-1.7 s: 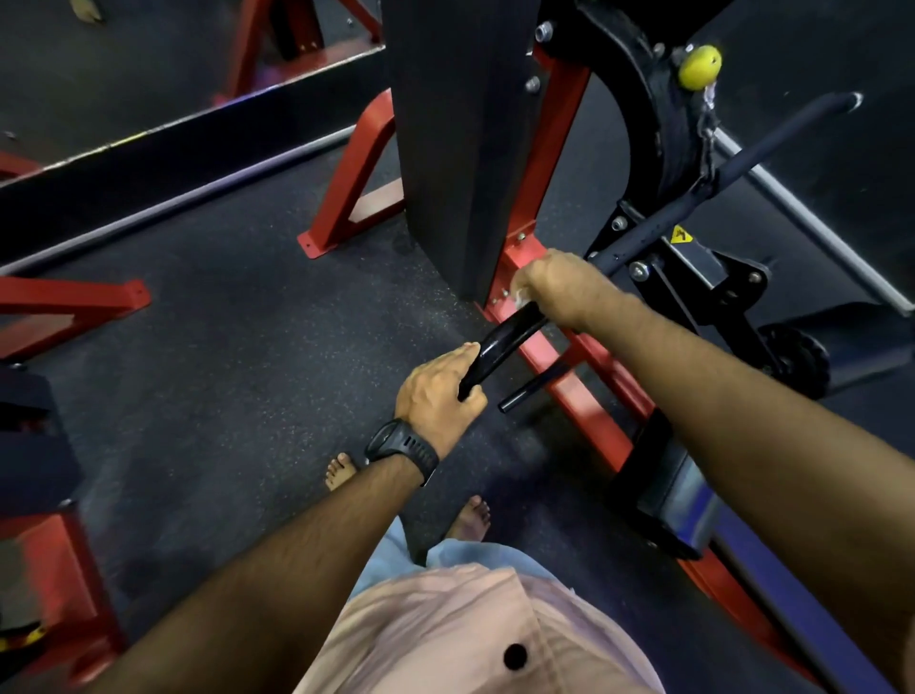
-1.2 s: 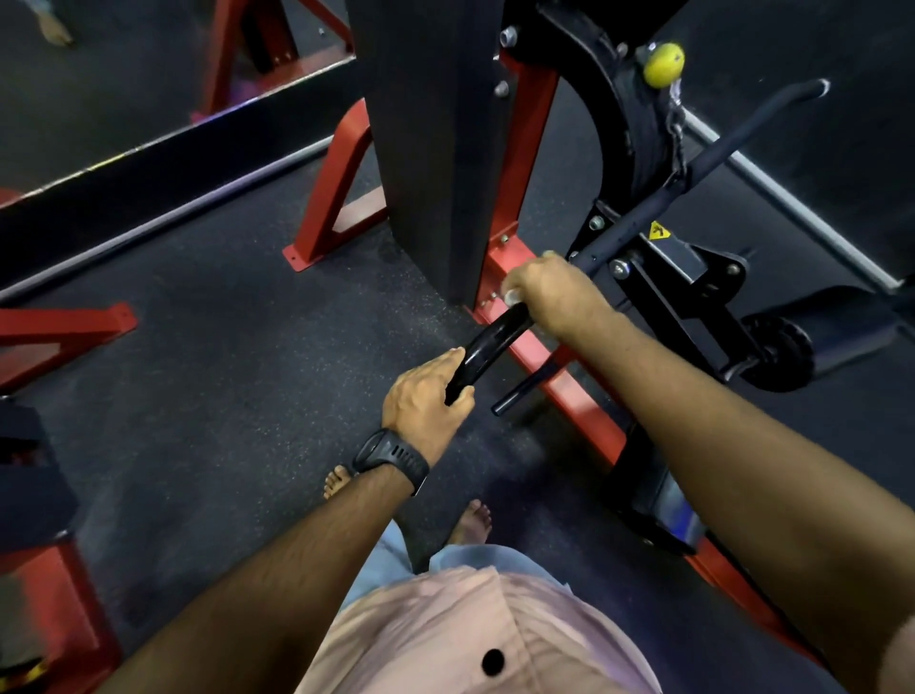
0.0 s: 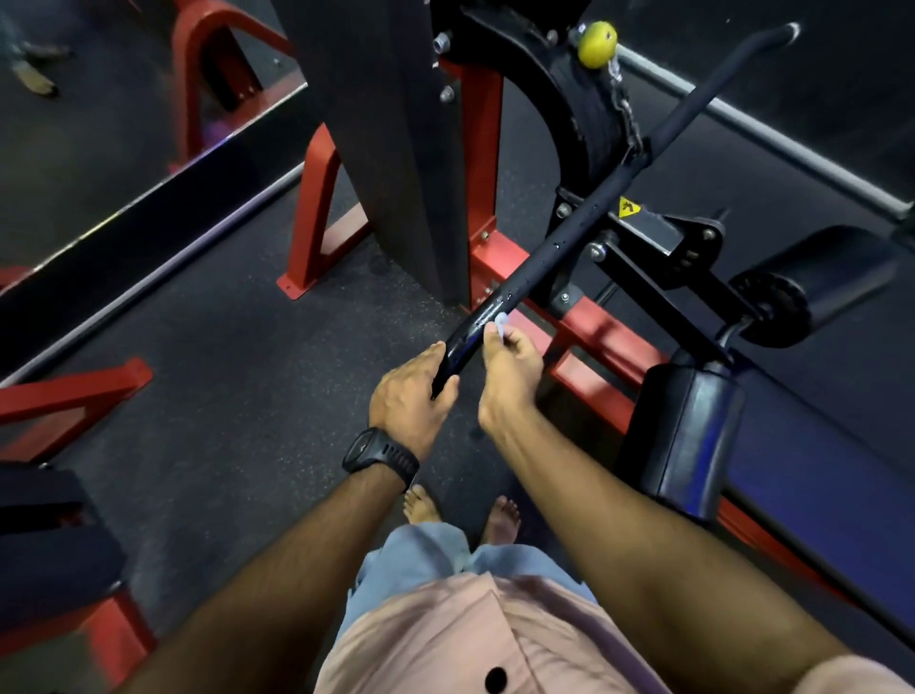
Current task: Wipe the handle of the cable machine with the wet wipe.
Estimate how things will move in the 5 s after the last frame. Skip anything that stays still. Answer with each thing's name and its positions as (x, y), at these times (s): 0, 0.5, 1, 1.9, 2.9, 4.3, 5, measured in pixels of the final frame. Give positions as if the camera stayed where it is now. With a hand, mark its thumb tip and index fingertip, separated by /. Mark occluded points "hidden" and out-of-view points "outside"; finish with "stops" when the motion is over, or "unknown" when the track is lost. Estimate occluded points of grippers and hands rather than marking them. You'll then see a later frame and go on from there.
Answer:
small white wet wipe: (500, 323) (515, 312) (477, 299) (477, 292) (515, 309) (533, 257) (487, 300)
long black cable handle bar: (638, 160) (618, 160) (596, 160) (583, 173) (606, 163) (623, 156) (617, 156)
left hand: (452, 379)/(436, 344) (448, 378)/(437, 341) (438, 366)/(429, 335) (450, 371)/(445, 346) (463, 364)/(455, 341) (465, 344)/(455, 320) (488, 345)/(482, 328)
right hand: (496, 321)/(497, 320) (503, 315)/(500, 308) (486, 304)/(475, 301) (474, 292)/(470, 300) (501, 324)/(504, 323) (523, 267)/(521, 269) (495, 288)/(498, 289)

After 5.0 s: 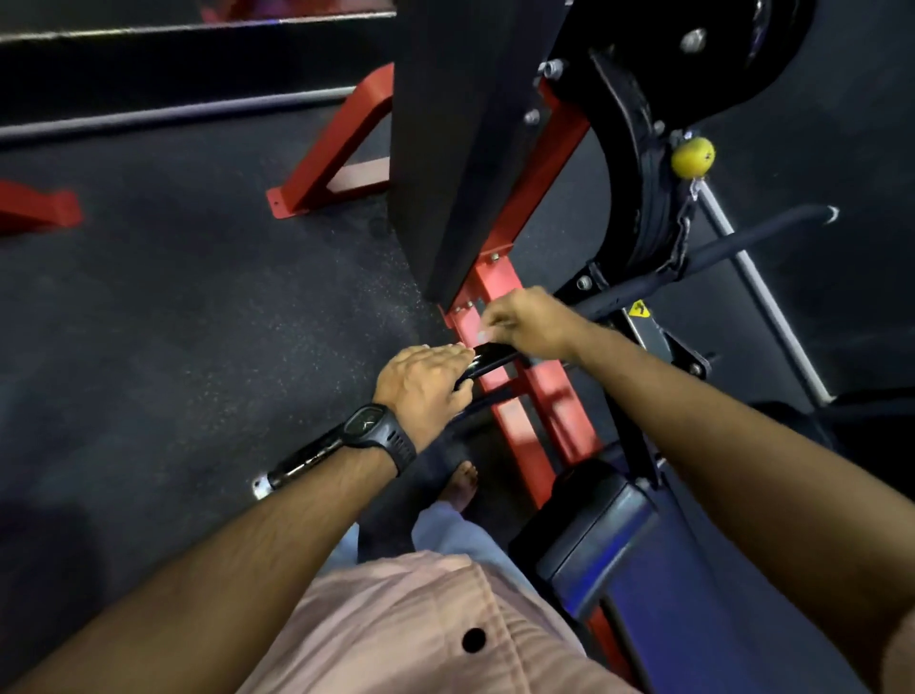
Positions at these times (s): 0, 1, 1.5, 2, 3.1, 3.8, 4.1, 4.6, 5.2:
small white wet wipe: (482, 336) (541, 315) (548, 328) (547, 338) (578, 314) (530, 321) (539, 316) (572, 314) (598, 318)
long black cable handle bar: (669, 273) (678, 273) (686, 271) stops
left hand: (465, 384)/(466, 363) (476, 383)/(479, 353) (480, 380)/(485, 350) (479, 376)/(485, 345) (486, 368)/(494, 335) (502, 373)/(512, 341) (504, 375)/(516, 344) (501, 375)/(513, 342) (503, 366)/(513, 337)
right hand: (495, 329)/(497, 330) (538, 318)/(531, 320) (543, 341)/(534, 338) (535, 348)/(541, 348) (557, 325)/(558, 320) (554, 324)/(541, 328) (572, 313)/(555, 317) (578, 326)/(571, 316) (586, 321)/(581, 325)

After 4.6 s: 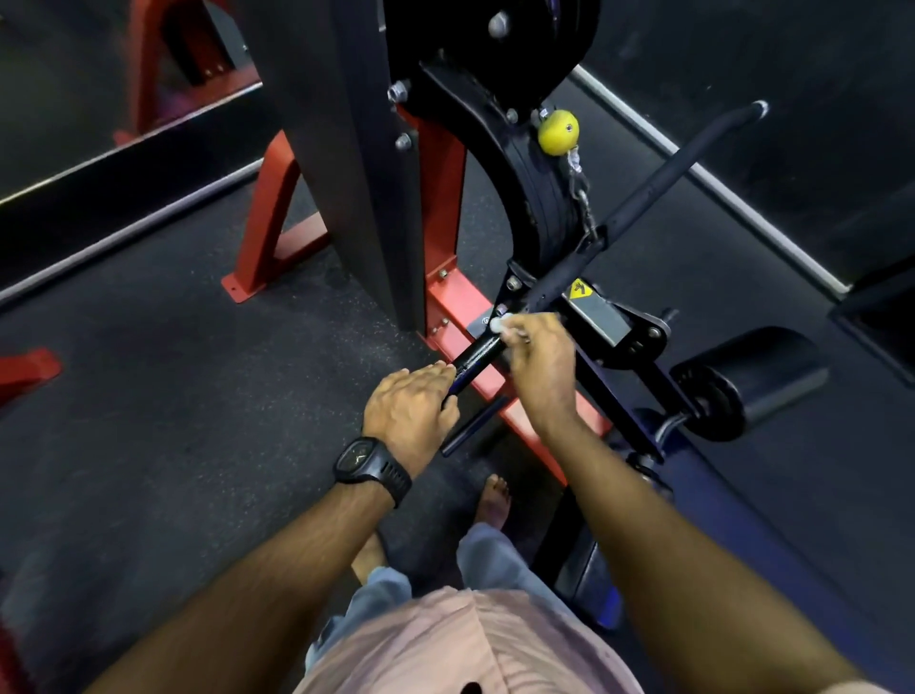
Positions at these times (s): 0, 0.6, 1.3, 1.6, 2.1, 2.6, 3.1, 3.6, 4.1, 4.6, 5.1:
small white wet wipe: (499, 325) (530, 317) (527, 331) (522, 336) (514, 334) (515, 293) (499, 303) (514, 293) (556, 279) (568, 292) (567, 262)
left hand: (449, 410)/(448, 374) (446, 401)/(445, 370) (446, 391)/(444, 361) (450, 394)/(448, 361) (451, 390)/(449, 357) (472, 400)/(463, 366) (471, 397)/(463, 363) (471, 388)/(467, 358) (471, 386)/(468, 357) (473, 379)/(471, 346) (476, 378)/(475, 345)
right hand: (509, 335)/(498, 327) (520, 325)/(516, 330) (521, 332)/(523, 322) (501, 347)/(496, 337) (509, 338)/(509, 337) (533, 295)/(517, 291) (504, 306)/(492, 309) (532, 296)/(515, 299) (550, 294)/(547, 297) (553, 300)/(549, 297) (564, 266)/(563, 269)

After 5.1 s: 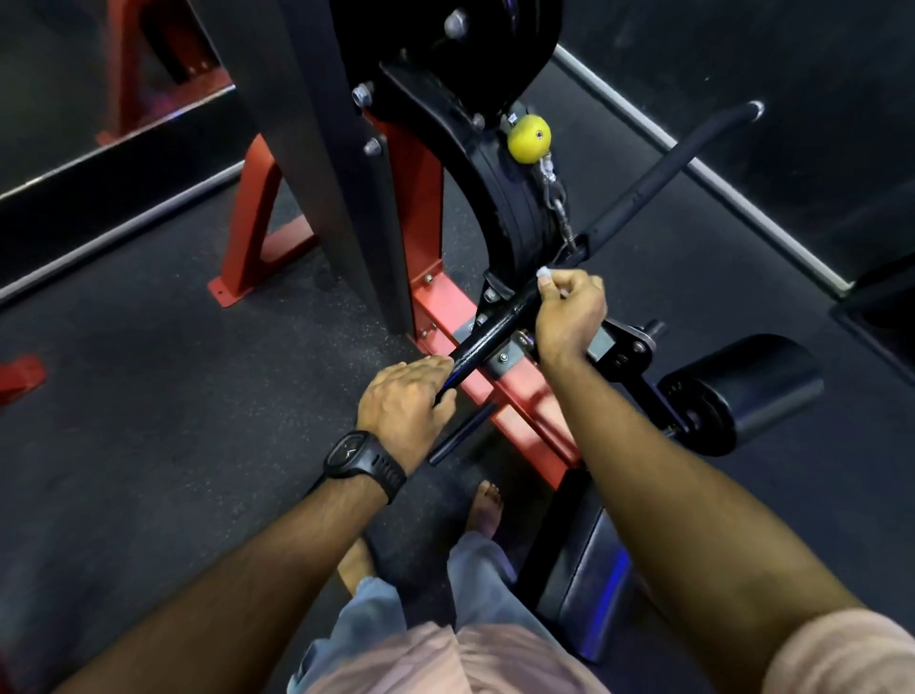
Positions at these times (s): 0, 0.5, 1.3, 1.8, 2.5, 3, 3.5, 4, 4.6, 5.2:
small white wet wipe: (545, 275) (562, 271) (524, 331) (508, 299) (429, 368) (473, 343) (529, 307) (489, 364) (463, 382) (445, 435)
left hand: (447, 400)/(445, 365) (449, 396)/(447, 362) (448, 400)/(449, 365) (441, 405)/(441, 370) (411, 432)/(410, 387) (408, 440)/(410, 405) (413, 428)/(420, 392) (410, 426)/(420, 389) (383, 446)/(393, 407) (397, 460)/(424, 421)
right hand: (542, 279)/(541, 282) (562, 273)/(562, 272) (513, 337)/(505, 326) (524, 311)/(515, 299) (457, 354)/(443, 362) (486, 341)/(485, 340) (533, 310)/(536, 307) (473, 373)/(472, 361) (448, 392)/(438, 395) (452, 453)/(458, 447)

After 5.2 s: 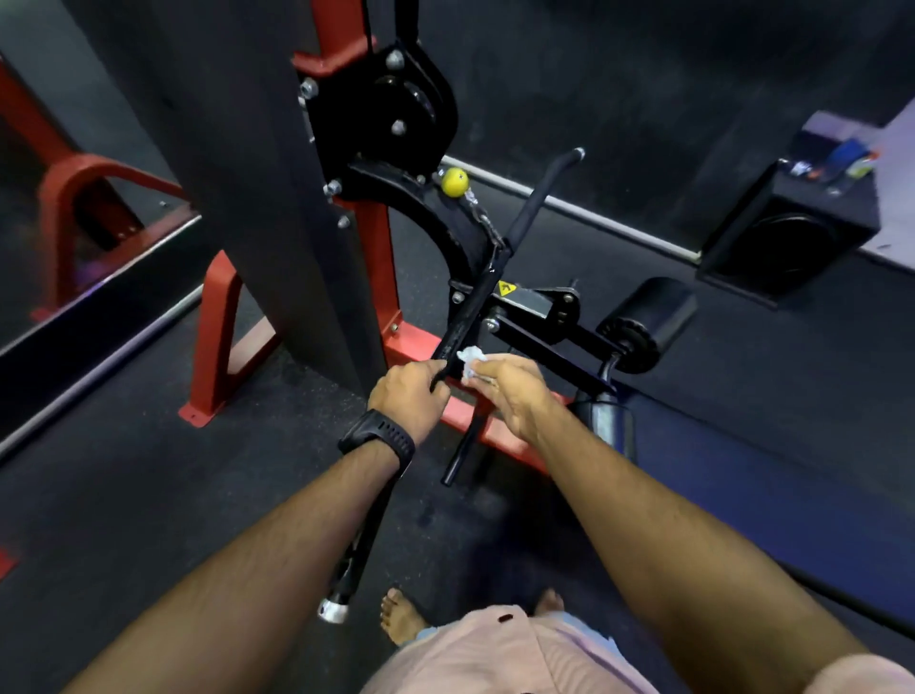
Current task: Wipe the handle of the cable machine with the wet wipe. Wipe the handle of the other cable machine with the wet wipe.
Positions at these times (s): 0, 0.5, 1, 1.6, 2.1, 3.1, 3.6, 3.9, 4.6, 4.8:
small white wet wipe: (470, 359) (867, 453) outside outside outside (910, 183) (742, 183) (645, 175) (515, 231) (523, 222)
left hand: (446, 382)/(453, 357) (792, 443)/(793, 415) outside outside outside outside/(898, 209) (755, 206)/(734, 208) (665, 192)/(646, 196) (520, 260)/(505, 246) (522, 263)/(508, 245)
right hand: (479, 372)/(482, 362) (854, 460)/(852, 450) outside outside outside (911, 186)/(907, 187) (741, 181)/(739, 183) (645, 172)/(645, 174) (516, 227)/(513, 233) (528, 217)/(521, 229)

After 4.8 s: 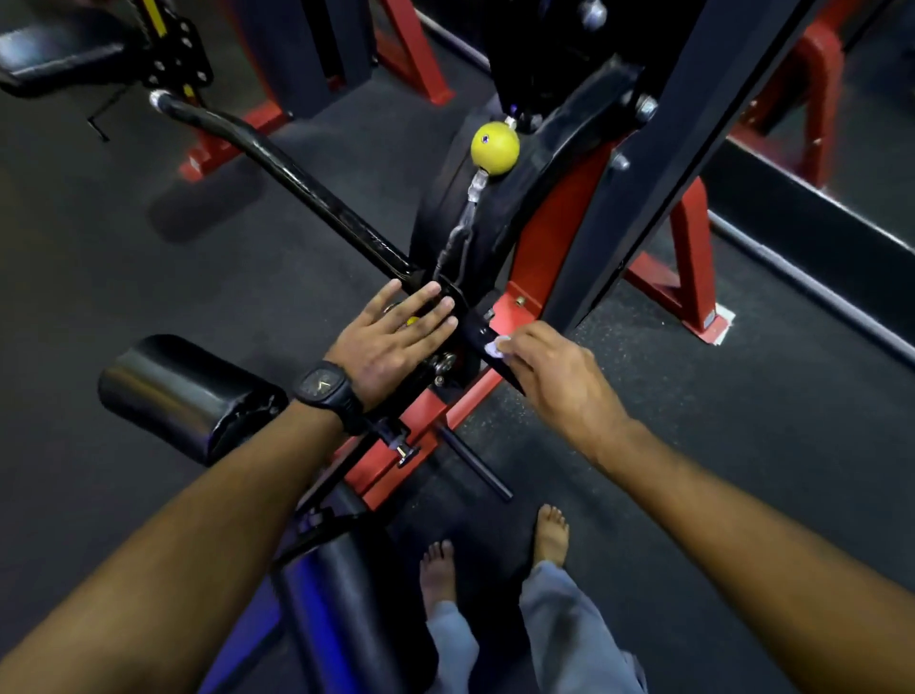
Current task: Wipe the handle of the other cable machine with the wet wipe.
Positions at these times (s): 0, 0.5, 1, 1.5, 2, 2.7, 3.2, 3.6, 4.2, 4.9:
small white wet wipe: (496, 346) (484, 326) (485, 356) (484, 337) (483, 321) (505, 329) (491, 321) (512, 340) (513, 378) (512, 368)
left hand: (423, 328)/(452, 307) (434, 322)/(470, 299) (445, 323)/(466, 295) (443, 321)/(466, 296) (449, 323)/(467, 297) (456, 324)/(468, 292) (464, 331)/(471, 293) (469, 332)/(470, 294) stops
right hand: (499, 351)/(492, 348) (491, 322)/(490, 326) (492, 363)/(486, 352) (475, 360)/(471, 356) (498, 322)/(491, 325) (502, 327)/(501, 343) (499, 326)/(504, 335) (503, 336)/(507, 341) (520, 396)/(511, 377) (521, 362)/(515, 359)

